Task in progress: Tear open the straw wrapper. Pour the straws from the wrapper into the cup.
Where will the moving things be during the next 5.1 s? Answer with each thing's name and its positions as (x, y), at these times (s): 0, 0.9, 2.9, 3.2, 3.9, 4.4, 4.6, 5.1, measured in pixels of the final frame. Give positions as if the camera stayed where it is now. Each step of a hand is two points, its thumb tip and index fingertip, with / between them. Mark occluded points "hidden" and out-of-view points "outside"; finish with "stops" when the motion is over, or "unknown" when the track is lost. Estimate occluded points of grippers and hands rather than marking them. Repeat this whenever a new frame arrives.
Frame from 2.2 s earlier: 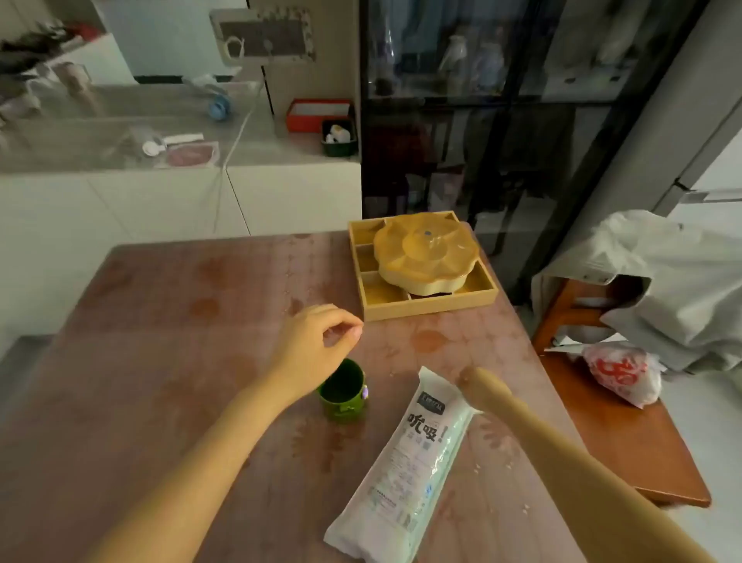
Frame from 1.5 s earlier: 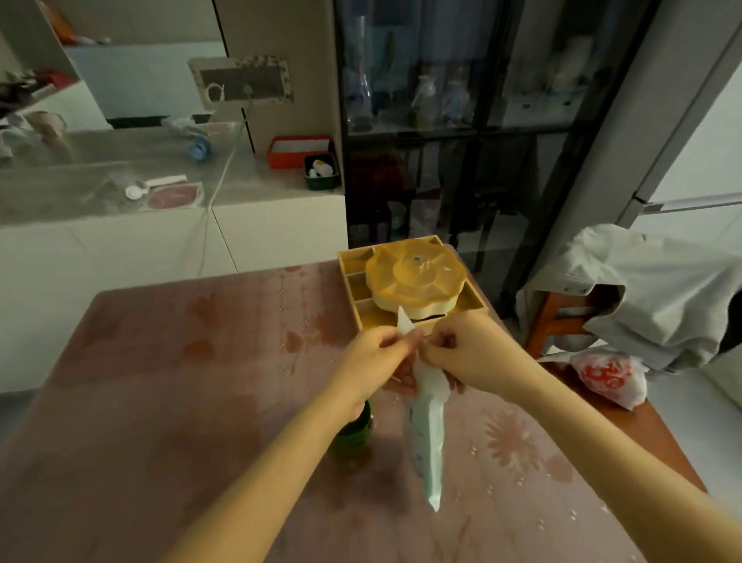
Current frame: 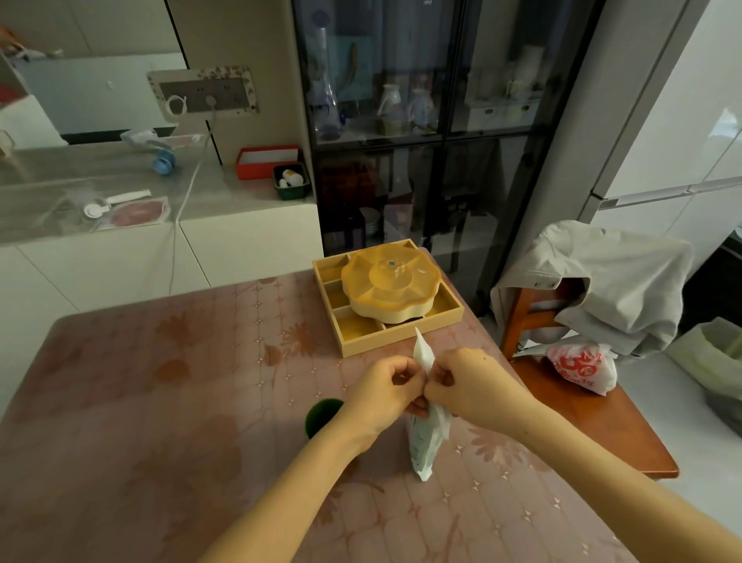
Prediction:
white plastic straw wrapper: (427, 418) (409, 236) hidden (204, 311) (224, 417) (237, 427) (224, 431) (131, 451)
bunch of pink, orange and green straws: hidden hidden hidden (364, 387) (371, 365) (394, 350) (411, 341) (432, 319)
left hand: (425, 374)/(433, 383) (447, 290)/(389, 167) unknown
right hand: (421, 380)/(427, 389) (441, 205)/(449, 224) unknown

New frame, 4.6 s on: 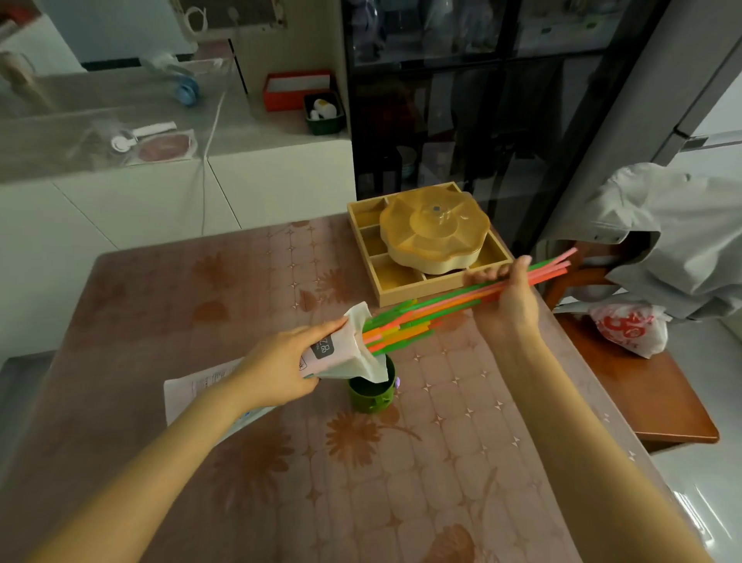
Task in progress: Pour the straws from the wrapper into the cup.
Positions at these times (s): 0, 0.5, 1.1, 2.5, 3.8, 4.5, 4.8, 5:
white plastic straw wrapper: (269, 377) (180, 390) (196, 387) (216, 394) (177, 406) (201, 390) (214, 377) (221, 368)
bunch of pink, orange and green straws: (470, 297) (499, 274) (375, 337) (388, 339) (388, 339) hidden hidden hidden
bunch of yellow, green and pink straws: hidden (318, 291) (330, 295) (500, 239) (477, 242) (386, 304) (372, 338) (372, 342)
bunch of green, blue and orange straws: hidden hidden hidden hidden (244, 282) (266, 259) (288, 247) (303, 238)
left hand: (315, 376)/(343, 313) (230, 373)/(239, 311) (242, 372)/(253, 310) (256, 370)/(250, 310) (204, 371)/(179, 316) (232, 358)/(208, 302) (252, 344)/(230, 287) (259, 336)/(239, 277)
right hand: (522, 255)/(503, 274) (560, 215)/(538, 249) (355, 316)/(364, 309) (602, 150)/(571, 186) (499, 164)/(489, 204) (366, 266)/(372, 289) (353, 301)/(361, 286) (365, 270)/(361, 273)

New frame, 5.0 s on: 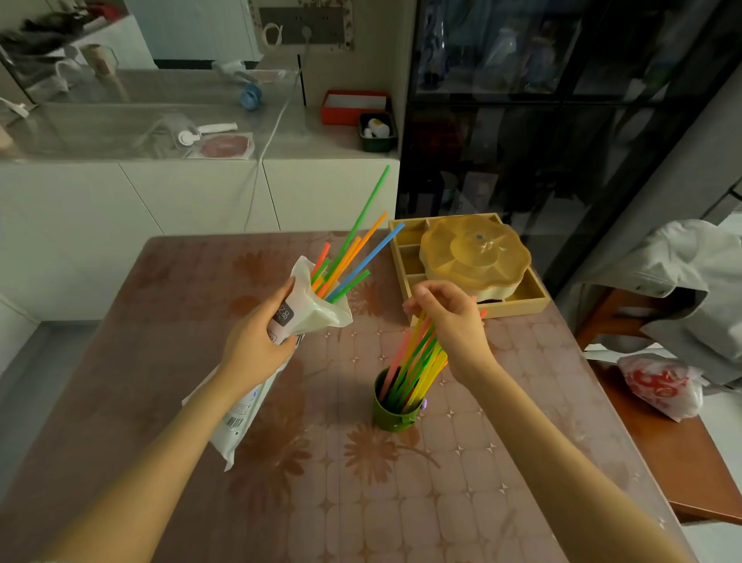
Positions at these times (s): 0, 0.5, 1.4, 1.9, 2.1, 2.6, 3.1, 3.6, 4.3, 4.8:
white plastic straw wrapper: (262, 362) (300, 349) (247, 382) (258, 384) (264, 383) (281, 368) (257, 330) (254, 213) (281, 296) (304, 357)
bunch of green, blue and orange straws: (357, 250) (430, 242) (580, 267) (432, 329) (422, 351) (439, 351) stops
left hand: (300, 337)/(292, 278) (341, 335)/(340, 270) (286, 358)/(285, 298) (298, 364)/(301, 302) (303, 363)/(310, 303) (322, 352)/(327, 288) (328, 331)/(385, 278) (327, 308)/(376, 294) (336, 298)/(382, 239) (357, 345)/(387, 262)
right hand: (415, 288)/(411, 291) (391, 259)/(392, 250) (614, 199)/(586, 259) (400, 310)/(404, 327) (413, 295)/(421, 295) (458, 246)/(446, 258) (418, 281)/(389, 285) (364, 302)/(347, 300) (443, 261)/(389, 272) (448, 243)/(417, 244)

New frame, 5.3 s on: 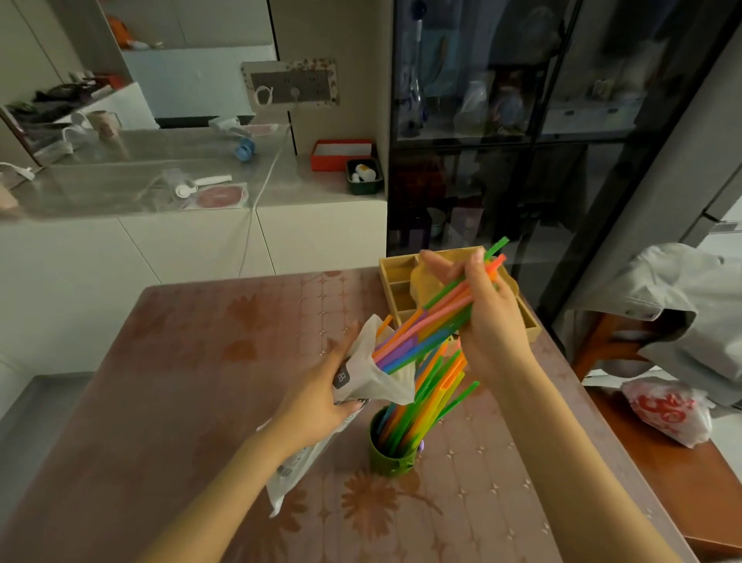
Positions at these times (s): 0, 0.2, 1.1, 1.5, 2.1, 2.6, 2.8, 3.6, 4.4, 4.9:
white plastic straw wrapper: (327, 416) (327, 419) (275, 424) (272, 422) (274, 417) (284, 426) (290, 425) (296, 394) (304, 335) (254, 200)
bunch of green, orange, yellow and pink straws: (441, 311) (456, 305) (517, 306) (427, 369) (376, 344) (416, 385) (418, 392) (418, 404) stops
bunch of purple and pink straws: hidden hidden hidden hidden hidden hidden hidden (351, 349) (369, 348) (382, 347)
left hand: (370, 400)/(361, 326) (369, 403)/(355, 333) (307, 400)/(280, 335) (308, 398)/(279, 331) (310, 396)/(286, 326) (320, 400)/(297, 338) (325, 400)/(302, 339) (335, 388)/(312, 313) (314, 366)/(349, 290) (297, 257)/(387, 274)
right hand: (470, 249)/(431, 272) (502, 232)/(467, 256) (599, 209)/(565, 274) (423, 282)/(431, 329) (341, 260)/(355, 286) (414, 331)/(421, 369) (416, 343)/(419, 380) (404, 327)/(407, 294) (409, 306)/(393, 303) (390, 313)/(357, 311)

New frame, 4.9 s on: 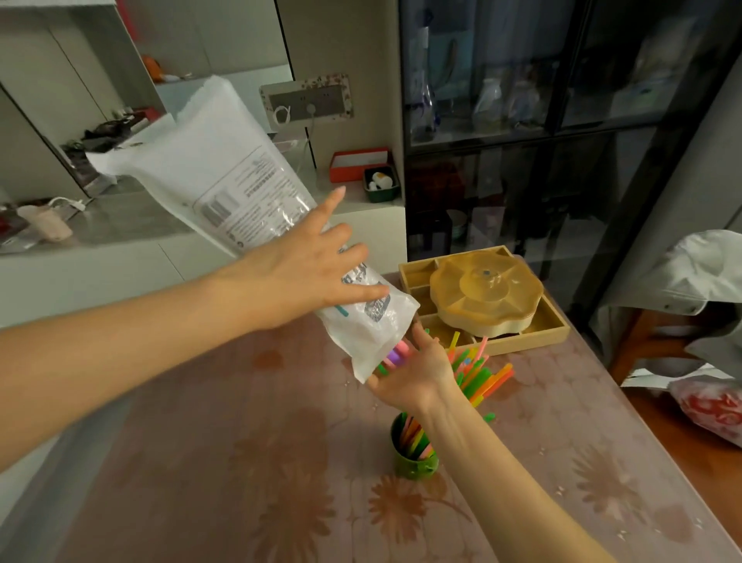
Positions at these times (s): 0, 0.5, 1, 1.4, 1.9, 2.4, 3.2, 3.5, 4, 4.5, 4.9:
white plastic straw wrapper: (267, 221) (255, 312) (299, 348) (271, 394) (246, 424) (256, 423) (261, 421) (261, 421) (271, 413) (257, 345) (218, 229)
bunch of purple and pink straws: (394, 354) (412, 306) (448, 304) (550, 296) (439, 341) (391, 377) (380, 394) (385, 414) stops
blue and green straw pair: hidden hidden hidden (383, 363) (349, 375) (360, 379) (358, 381) (357, 380) (365, 374) (383, 352) (360, 360)
left hand: (309, 271)/(395, 283) (279, 306)/(331, 272) (315, 349)/(351, 301) (288, 406)/(305, 352) (263, 434)/(276, 382) (275, 434)/(284, 383) (280, 434)/(292, 380) (278, 438)/(290, 382) (286, 425)/(297, 374) (254, 368)/(306, 309) (242, 273)/(330, 261)
right hand: (403, 320)/(371, 319) (456, 299)/(416, 296) (449, 268)/(412, 273) (635, 225)/(615, 264) (442, 280)/(453, 316) (392, 322)/(404, 357) (369, 367)/(372, 375) (391, 369)/(394, 355) (411, 331)/(407, 340) (415, 292)/(392, 298) (368, 317)/(338, 325)

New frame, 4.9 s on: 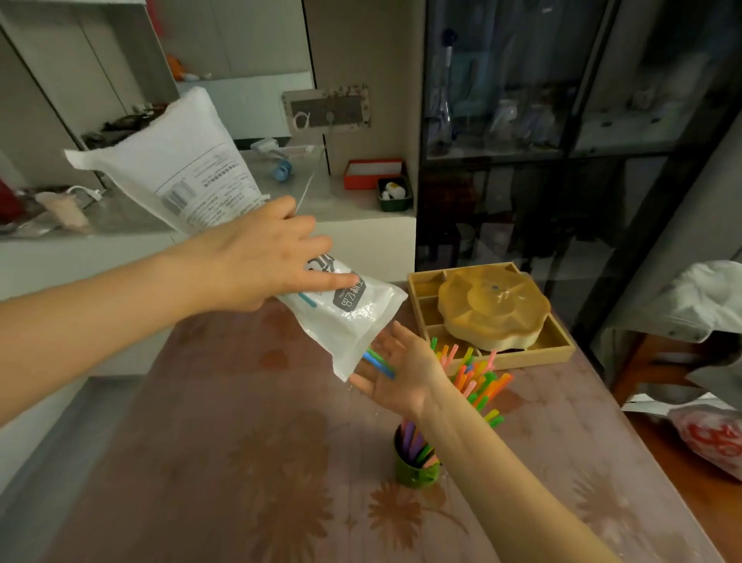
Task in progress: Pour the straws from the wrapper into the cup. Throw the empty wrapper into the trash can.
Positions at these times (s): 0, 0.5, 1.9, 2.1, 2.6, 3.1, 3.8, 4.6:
white plastic straw wrapper: (249, 226) (263, 172) (241, 400) (246, 396) (266, 395) (267, 425) (322, 486) outside
blue and green straw pair: (378, 362) (392, 357) (418, 427) (417, 428) (420, 428) (420, 428) hidden hidden
single orange straw: hidden hidden (358, 400) (365, 398) (391, 353) (424, 395) hidden hidden
left hand: (266, 271)/(353, 265) (281, 196)/(381, 240) (235, 423)/(275, 365) (243, 417)/(281, 361) (256, 421)/(275, 358) (254, 453)/(253, 397) (333, 494)/(351, 446) outside
right hand: (383, 322)/(353, 328) (393, 321)/(353, 335) (426, 392)/(436, 397) (395, 393)/(405, 380) (442, 322)/(436, 322) (443, 378)/(445, 384) (376, 472)/(346, 419) outside

